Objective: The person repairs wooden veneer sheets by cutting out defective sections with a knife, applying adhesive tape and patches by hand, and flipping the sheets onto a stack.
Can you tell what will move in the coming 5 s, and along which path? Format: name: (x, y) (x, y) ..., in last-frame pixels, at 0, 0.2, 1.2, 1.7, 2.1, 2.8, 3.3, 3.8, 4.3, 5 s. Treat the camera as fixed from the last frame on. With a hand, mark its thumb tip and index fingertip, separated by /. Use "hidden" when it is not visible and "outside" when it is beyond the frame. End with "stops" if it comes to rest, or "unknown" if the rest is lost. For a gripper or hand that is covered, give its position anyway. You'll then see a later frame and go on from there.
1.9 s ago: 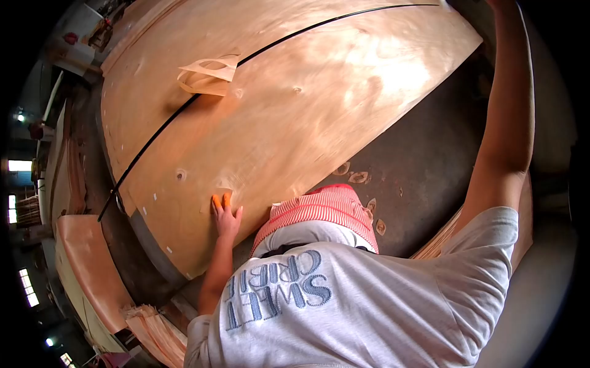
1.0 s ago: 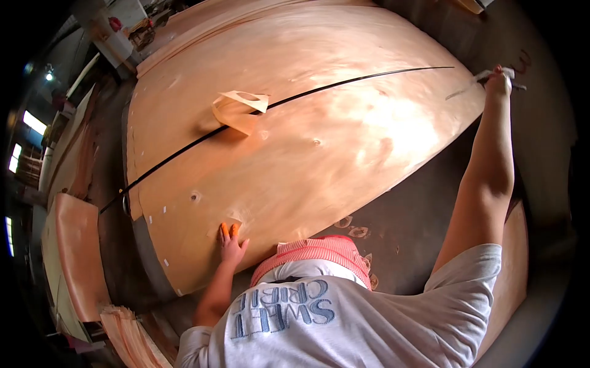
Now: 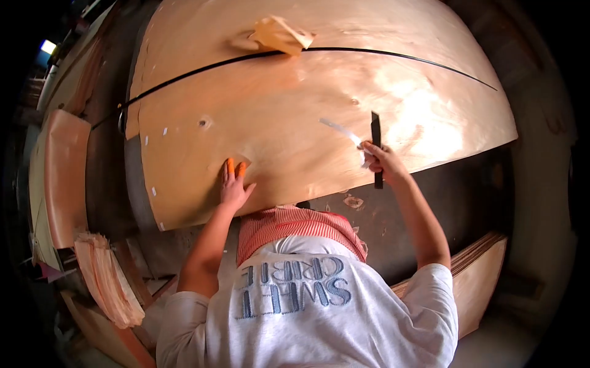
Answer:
black utility knife: (377, 150) (340, 177) (276, 184) (284, 185) (228, 171) (224, 173) (237, 157) (251, 183) (319, 181) (352, 172)
short white tape strip: (351, 137) (317, 172) (261, 176) (237, 176) (217, 175) (238, 193) (247, 189) (277, 181) (309, 173) (345, 165)
left hand: (252, 184)/(242, 162) (251, 184)/(240, 163) (249, 184)/(248, 162) (246, 186)/(247, 165) (215, 191)/(210, 173) (213, 191)/(206, 167) (217, 171)/(218, 158) (230, 198)/(231, 179) (239, 196)/(241, 175) (336, 189)/(347, 168)
right hand: (367, 144)/(363, 150) (326, 177)/(327, 183) (266, 183)/(265, 186) (276, 194)/(279, 199) (218, 179)/(221, 183) (224, 174)/(230, 175) (233, 164)/(238, 167) (241, 185)/(245, 194) (314, 185)/(310, 184) (346, 175)/(344, 180)

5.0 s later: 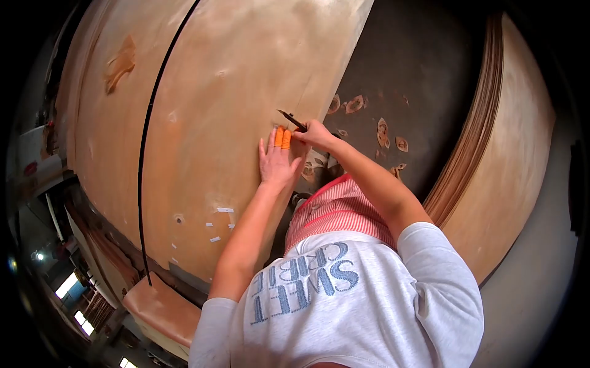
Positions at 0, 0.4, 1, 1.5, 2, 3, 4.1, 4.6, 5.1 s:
black utility knife: (297, 123) (303, 126) (301, 128) (301, 128) (302, 129) (324, 80) (422, 146) (434, 148) hidden
short white tape strip: (284, 128) (284, 132) (285, 131) (286, 132) (287, 130) (308, 86) (417, 167) hidden hidden
left hand: (299, 158)/(285, 132) (297, 164)/(281, 138) (296, 163)/(284, 139) (296, 165)/(284, 139) (301, 160)/(287, 136) (303, 138)/(293, 118) (302, 112)/(287, 89) (162, 171)/(115, 165) unknown
right hand: (294, 135)/(299, 138) (299, 136)/(303, 140) (296, 137)/(300, 138) (298, 136)/(301, 138) (298, 135)/(302, 136) (317, 89)/(319, 94) (418, 159)/(413, 160) (435, 172)/(427, 146) unknown

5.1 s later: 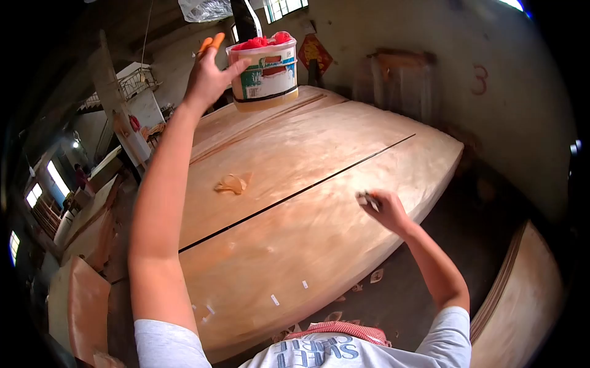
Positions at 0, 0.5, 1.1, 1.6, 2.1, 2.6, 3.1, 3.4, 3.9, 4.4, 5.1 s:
black utility knife: (371, 200) (295, 82) (293, 87) (293, 87) (298, 91) (292, 84) (293, 82) (290, 87) (297, 109) (292, 179) (316, 220)
plastic tub with red sponge: (265, 72) (264, 72) (267, 73) (268, 73) (271, 72) (271, 71) (272, 72) (269, 75) (270, 74) (277, 71) (270, 76)
long white tape strip: hidden hidden hidden hidden hidden hidden hidden hidden (281, 81) (280, 110) (275, 120)
left hand: (248, 63)/(221, 36) (256, 56)/(247, 46) (259, 62)/(246, 49) (257, 61)/(245, 47) (259, 63)/(247, 48) (264, 60)/(244, 48) (263, 62)/(244, 47) (259, 64)/(239, 50) (259, 63)/(241, 50) (273, 61)/(241, 43) (270, 63)/(241, 50)
right hand: (363, 204)/(363, 198) (303, 81)/(294, 67) (300, 73)/(300, 71) (302, 72)/(301, 70) (305, 74)/(297, 71) (300, 71)/(293, 66) (304, 70)/(296, 66) (299, 73)/(291, 70) (300, 100)/(293, 96) (291, 167)/(288, 162) (318, 213)/(313, 208)

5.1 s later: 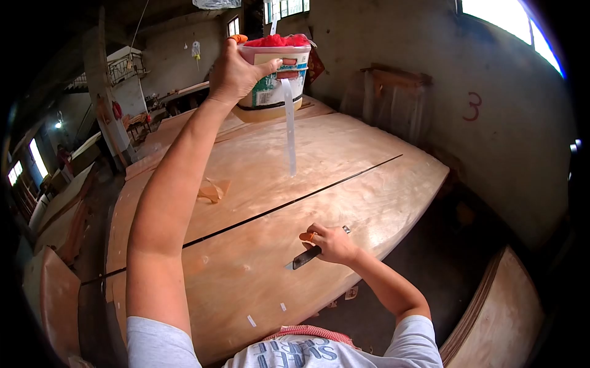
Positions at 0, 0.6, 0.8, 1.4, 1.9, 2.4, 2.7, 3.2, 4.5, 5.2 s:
black utility knife: (310, 254) (323, 285) (336, 299) (246, 258) (209, 208) (217, 197) (204, 206) (181, 287) (197, 310) (199, 310)
veneer scrap with cut-out holes: (213, 192) (213, 192) (213, 192) (213, 192) (213, 192) (211, 187) (199, 190) (166, 253) (136, 347) (115, 312)
plastic tub with red sponge: (272, 79) (270, 92) (303, 79) hidden hidden hidden hidden hidden hidden hidden
left hand: (281, 65)/(246, 42) (238, 89)/(205, 61) (196, 183)/(181, 174) (197, 284)/(186, 273) (195, 281)/(188, 273) (197, 283)/(190, 275) (195, 282)/(189, 275) (187, 275)/(175, 269) (131, 354)/(134, 350) (115, 327)/(117, 324)
right hand: (312, 247)/(307, 241) (325, 283)/(321, 279) (334, 301)/(333, 301) (246, 260)/(244, 258) (213, 206)/(207, 204) (218, 199)/(217, 196) (206, 205)/(202, 203) (186, 289)/(170, 282) (198, 317)/(199, 306) (201, 314)/(205, 311)

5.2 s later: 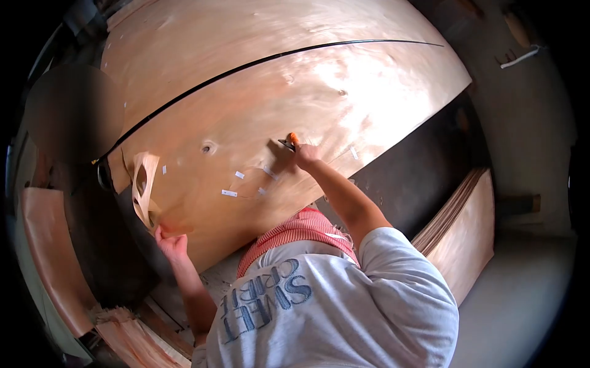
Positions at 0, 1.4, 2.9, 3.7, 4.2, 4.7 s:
black utility knife: (289, 145) (286, 150) (228, 133) (210, 160) (223, 126) (203, 142)
veneer scrap with cut-out holes: (150, 198) (176, 193) (166, 187) (169, 194) stops
left hand: (159, 225)/(160, 218) (188, 201)/(191, 193) (208, 167)/(190, 156) (191, 164)/(177, 157) (195, 159)/(178, 157) (195, 159)/(177, 156)
right hand: (298, 149)/(296, 145) (282, 154)/(281, 150) (223, 141)/(229, 136) (220, 161)/(217, 162) (231, 115)/(215, 133) (214, 133)/(196, 146)

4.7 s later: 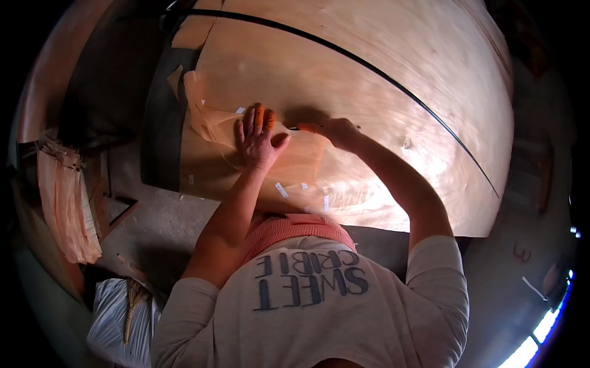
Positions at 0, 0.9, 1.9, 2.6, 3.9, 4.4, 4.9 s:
black utility knife: (309, 128) (331, 160) (325, 145) (329, 152) (359, 254) (367, 254) (337, 146)
veneer scrap with cut-out holes: (232, 140) (231, 134) (228, 136) (236, 72) (279, 15) stops
left hand: (286, 136)/(272, 112) (288, 136)/(274, 114) (289, 140)/(274, 114) (261, 55)/(253, 56) (298, 172)/(301, 145) stops
right hand: (326, 131)/(300, 125) (331, 170)/(340, 150) (323, 134)/(317, 141) (339, 130)/(316, 140) (349, 261)/(348, 259) (360, 263)/(360, 260) (326, 153)/(322, 153)

